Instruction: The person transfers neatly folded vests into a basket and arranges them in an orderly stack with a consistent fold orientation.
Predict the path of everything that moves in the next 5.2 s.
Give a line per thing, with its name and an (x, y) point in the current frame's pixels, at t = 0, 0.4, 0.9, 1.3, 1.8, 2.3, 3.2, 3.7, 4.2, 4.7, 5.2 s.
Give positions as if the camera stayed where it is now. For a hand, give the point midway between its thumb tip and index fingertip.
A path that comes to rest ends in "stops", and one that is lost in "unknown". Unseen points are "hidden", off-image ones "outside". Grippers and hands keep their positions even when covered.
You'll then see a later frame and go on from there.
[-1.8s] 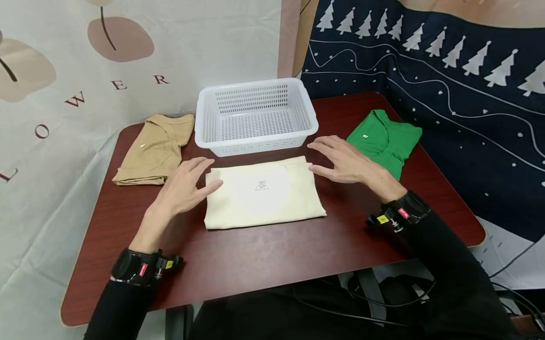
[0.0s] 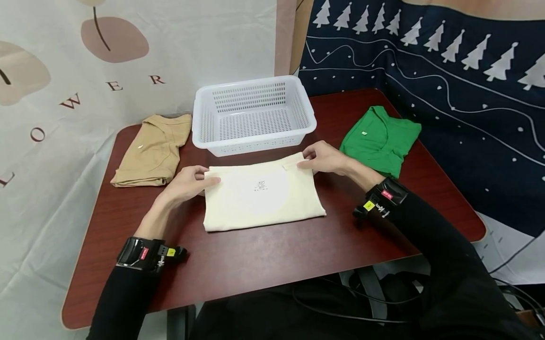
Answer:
cream folded vest: (262, 194) (262, 198) (263, 198) (263, 198) (263, 195) (262, 194) (259, 187) (257, 173) (256, 145) (255, 118) (254, 102)
left hand: (216, 175) (219, 188) (216, 190) (217, 194) (220, 191) (219, 193) (212, 185) (204, 170) (201, 139) (201, 106) (202, 92)
right hand: (302, 162) (302, 171) (302, 175) (301, 174) (299, 170) (297, 172) (299, 162) (301, 146) (304, 116) (305, 93) (303, 79)

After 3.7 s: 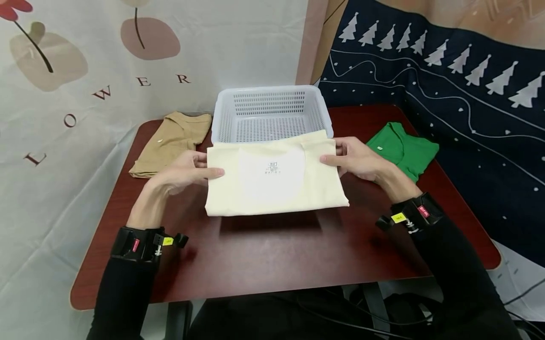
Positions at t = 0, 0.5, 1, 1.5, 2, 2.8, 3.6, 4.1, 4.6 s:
cream folded vest: (274, 177) (275, 148) (281, 118) (278, 102) (273, 100) (274, 106) (271, 114) (274, 119) (272, 120)
left hand: (224, 169) (224, 139) (226, 107) (229, 95) (228, 96) (227, 100) (231, 108) (235, 116) (234, 120)
right hand: (319, 154) (325, 125) (327, 102) (326, 89) (321, 88) (316, 93) (313, 103) (307, 110) (306, 115)

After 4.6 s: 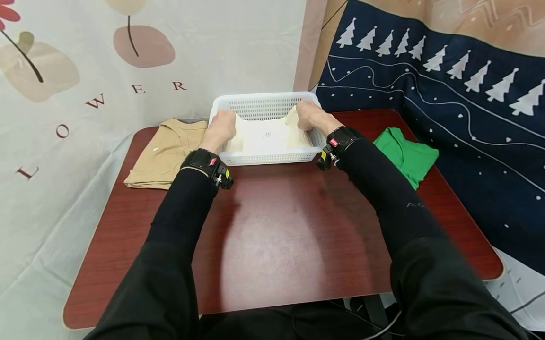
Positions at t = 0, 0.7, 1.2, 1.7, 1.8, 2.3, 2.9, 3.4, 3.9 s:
left hand: (231, 126) (227, 131) (227, 129) (231, 123) (235, 117) (246, 104) (256, 105) (289, 110) (323, 118)
right hand: (304, 121) (306, 123) (306, 123) (302, 115) (302, 114) (291, 106) (300, 105) (330, 106) (367, 111)

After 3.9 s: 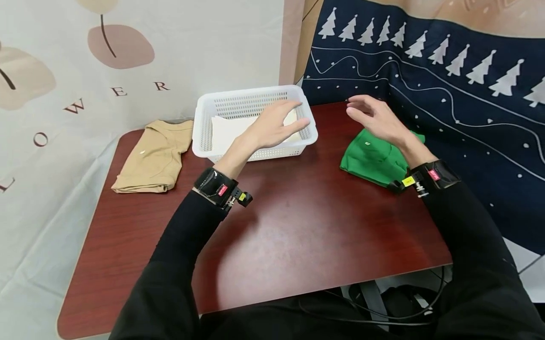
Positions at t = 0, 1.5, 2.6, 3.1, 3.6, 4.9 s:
green folded vest: (378, 158) (381, 153) (379, 153) (371, 158) (359, 167) (303, 187)
left hand: (307, 111) (356, 152) (352, 165) (340, 162) (322, 168) (255, 173)
right hand: (351, 102) (405, 119) (404, 130) (397, 140) (389, 147) (341, 172)

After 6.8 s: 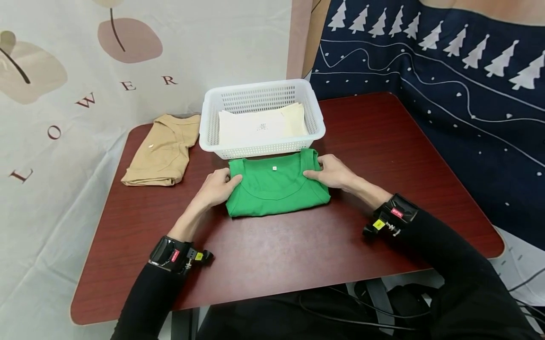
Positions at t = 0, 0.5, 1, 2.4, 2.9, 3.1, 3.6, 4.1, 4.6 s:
green folded vest: (278, 184) (276, 183) (274, 181) (261, 114) (259, 100) (258, 97) (259, 101) (260, 112) (262, 122)
left hand: (237, 180) (233, 179) (224, 181) (211, 106) (214, 88) (211, 87) (215, 89) (220, 97) (225, 107)
right hand: (313, 174) (310, 174) (314, 171) (305, 94) (299, 82) (296, 82) (295, 86) (294, 98) (297, 105)

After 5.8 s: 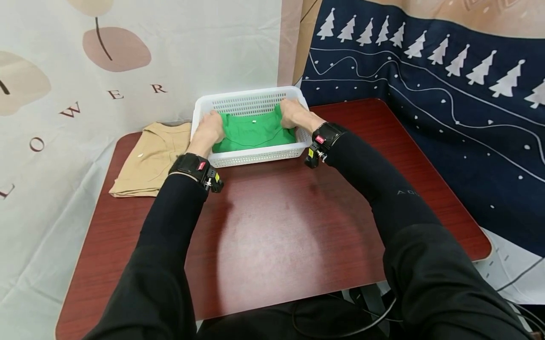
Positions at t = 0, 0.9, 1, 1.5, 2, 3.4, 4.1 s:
left hand: (216, 123) (220, 126) (220, 124) (218, 113) (194, 106) (107, 168) (113, 171)
right hand: (288, 119) (285, 113) (283, 111) (283, 104) (279, 99) (169, 162) (169, 168)

